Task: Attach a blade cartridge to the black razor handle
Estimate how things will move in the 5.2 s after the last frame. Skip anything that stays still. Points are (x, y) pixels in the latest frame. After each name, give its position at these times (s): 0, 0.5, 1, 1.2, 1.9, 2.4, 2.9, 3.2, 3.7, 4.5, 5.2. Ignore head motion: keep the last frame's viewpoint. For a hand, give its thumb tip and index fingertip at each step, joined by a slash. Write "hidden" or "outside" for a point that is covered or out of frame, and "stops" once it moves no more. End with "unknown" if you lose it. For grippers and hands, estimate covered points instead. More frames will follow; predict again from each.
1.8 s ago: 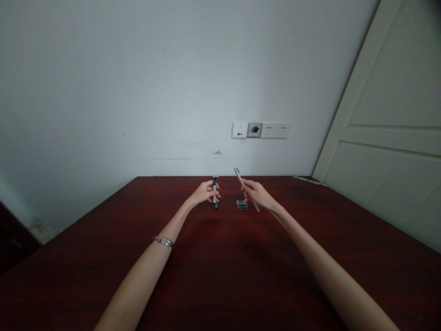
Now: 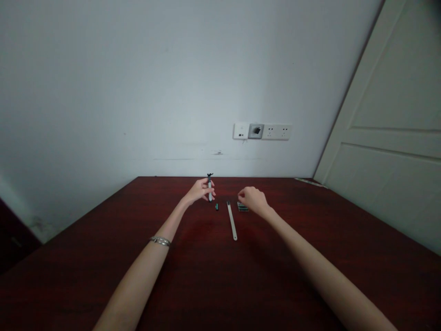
black and silver razor handle: (210, 188) (211, 189) (211, 190) (213, 191) (214, 192) (214, 192) (216, 191) (218, 193) (219, 193) (216, 189) (215, 187)
green and black blade cartridge: hidden hidden hidden hidden (239, 202) (239, 196) (229, 194) (227, 195) (226, 196) (225, 192) (228, 178)
left hand: (215, 190)/(213, 186) (216, 191)/(214, 187) (217, 192)/(215, 188) (217, 193)/(215, 189) (219, 195)/(217, 191) (219, 194)/(217, 191) (222, 192)/(219, 189) (223, 195)/(221, 191) (225, 194)/(222, 191) (222, 190)/(219, 187) (222, 188)/(218, 185)
right hand: (241, 197)/(240, 198) (244, 203)/(243, 205) (243, 205)/(242, 207) (243, 205)/(242, 207) (242, 202)/(242, 205) (241, 195)/(240, 197) (229, 193)/(230, 194) (227, 194)/(229, 196) (227, 196)/(227, 197) (229, 195)/(226, 192) (232, 181)/(231, 179)

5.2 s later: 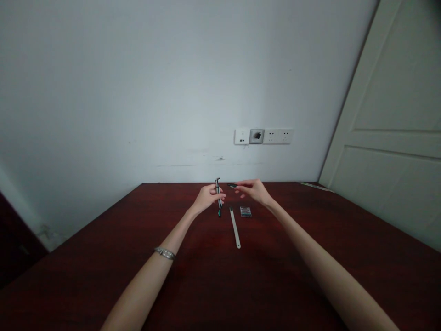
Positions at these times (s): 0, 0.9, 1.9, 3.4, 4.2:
black and silver razor handle: (219, 194) (227, 201) stops
left hand: (226, 195)/(222, 192) (235, 205)/(226, 206) (232, 205)/(225, 206) stops

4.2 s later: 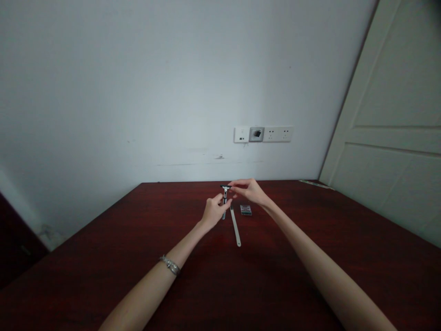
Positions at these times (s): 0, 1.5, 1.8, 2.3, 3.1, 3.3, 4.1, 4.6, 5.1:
black and silver razor handle: (225, 201) (222, 195) (222, 197) (223, 200) (226, 218) stops
green and black blade cartridge: (225, 186) (218, 179) (219, 179) (221, 183) (225, 207) stops
green and black blade cartridge: hidden (219, 212) (219, 212) (219, 212) (219, 212) (219, 212) (219, 212) (219, 211) (214, 198)
left hand: (231, 201)/(225, 206) (225, 189)/(226, 187) (226, 190)/(228, 190) (228, 194)/(229, 199) (207, 188)/(210, 195) (207, 189)/(210, 196) (217, 214)/(218, 200) (220, 216)/(222, 201) (215, 202)/(216, 187)
right hand: (232, 189)/(227, 189) (233, 196)/(234, 201) (223, 205)/(228, 210) (223, 209)/(226, 213) (224, 225)/(228, 225) (224, 225)/(228, 225) (225, 224)/(227, 224) (224, 224)/(227, 223) (235, 196)/(238, 203)

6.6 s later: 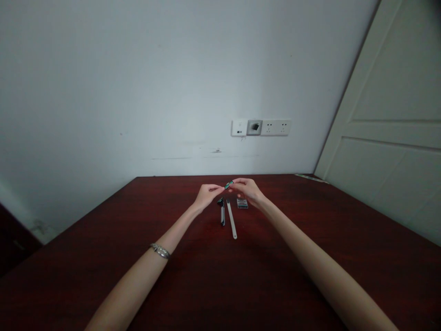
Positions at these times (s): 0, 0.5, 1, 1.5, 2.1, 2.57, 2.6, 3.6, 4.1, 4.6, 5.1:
black and silver razor handle: (223, 212) (223, 212) (223, 212) (223, 212) (223, 212) (223, 212) (223, 212) (223, 212) (223, 212) (223, 214) (222, 198)
green and black blade cartridge: (220, 200) (220, 200) (220, 200) (220, 200) (220, 200) (220, 200) (220, 200) (220, 200) (220, 200) (220, 192) (220, 184)
green and black blade cartridge: (229, 186) (227, 187) (224, 192) (231, 190) (242, 200) (242, 201) (242, 201) (242, 201) hidden hidden hidden
left hand: (224, 189)/(225, 189) (224, 189)/(224, 190) (220, 194)/(221, 195) (218, 191)/(218, 192) (216, 193)/(217, 195) (216, 193)/(217, 195) (216, 193)/(217, 195) (215, 203)/(215, 206) (226, 207)/(221, 211) (226, 213)/(223, 216) (224, 195)/(221, 198)
right hand: (229, 185)/(231, 185) (227, 187)/(228, 187) (229, 194)/(226, 191) (236, 193)/(234, 193) (246, 202)/(246, 203) (246, 203)/(245, 204) (245, 203)/(245, 204) (247, 205)/(243, 195) (244, 199)/(241, 196) (243, 200)/(240, 198) (234, 199)/(239, 204)

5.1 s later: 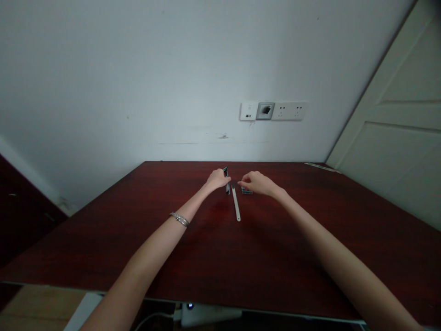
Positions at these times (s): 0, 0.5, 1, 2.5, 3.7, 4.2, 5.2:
black and silver razor handle: (227, 182) (232, 176) (252, 167) (314, 190) stops
white toothbrush: (236, 202) (236, 202) (236, 202) (237, 202) (244, 191) (240, 188) (328, 186)
green and black blade cartridge: (225, 168) (230, 161) (249, 153) (307, 180) stops
left hand: (230, 179)/(226, 182) (233, 173)/(229, 177) (242, 166)/(237, 174) (238, 194)/(235, 194) (257, 175)/(254, 180) (234, 168)/(233, 174) (249, 187)/(247, 175)
right hand: (239, 183)/(244, 188) (228, 186)/(237, 188) (249, 175)/(254, 180) (313, 193)/(323, 203) (262, 190)/(265, 195) (243, 195)/(248, 195) (331, 195)/(335, 200)

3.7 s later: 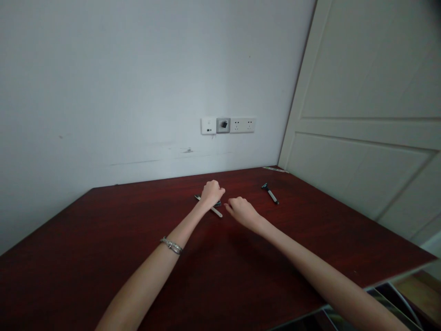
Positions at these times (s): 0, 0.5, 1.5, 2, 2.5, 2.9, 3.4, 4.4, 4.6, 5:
white toothbrush: (211, 208) (207, 205) (279, 189) (283, 197) stops
clear plastic cartridge case: (218, 202) (218, 202) (218, 202) (215, 200) (226, 198) (242, 205) (274, 187) (285, 190) stops
left hand: (221, 189)/(218, 194) (199, 184)/(199, 191) (215, 203)/(213, 190) (214, 206)/(217, 194) (225, 203)/(228, 189) (241, 213)/(245, 193) (227, 200)/(225, 188) (207, 198)/(208, 195) (197, 201)/(197, 197) (189, 206)/(184, 198)
right hand: (226, 204)/(230, 209) (209, 213)/(215, 211) (282, 197)/(286, 201) (286, 202)/(291, 207) (264, 201)/(264, 195) (247, 214)/(243, 202) (280, 191)/(274, 185) unknown

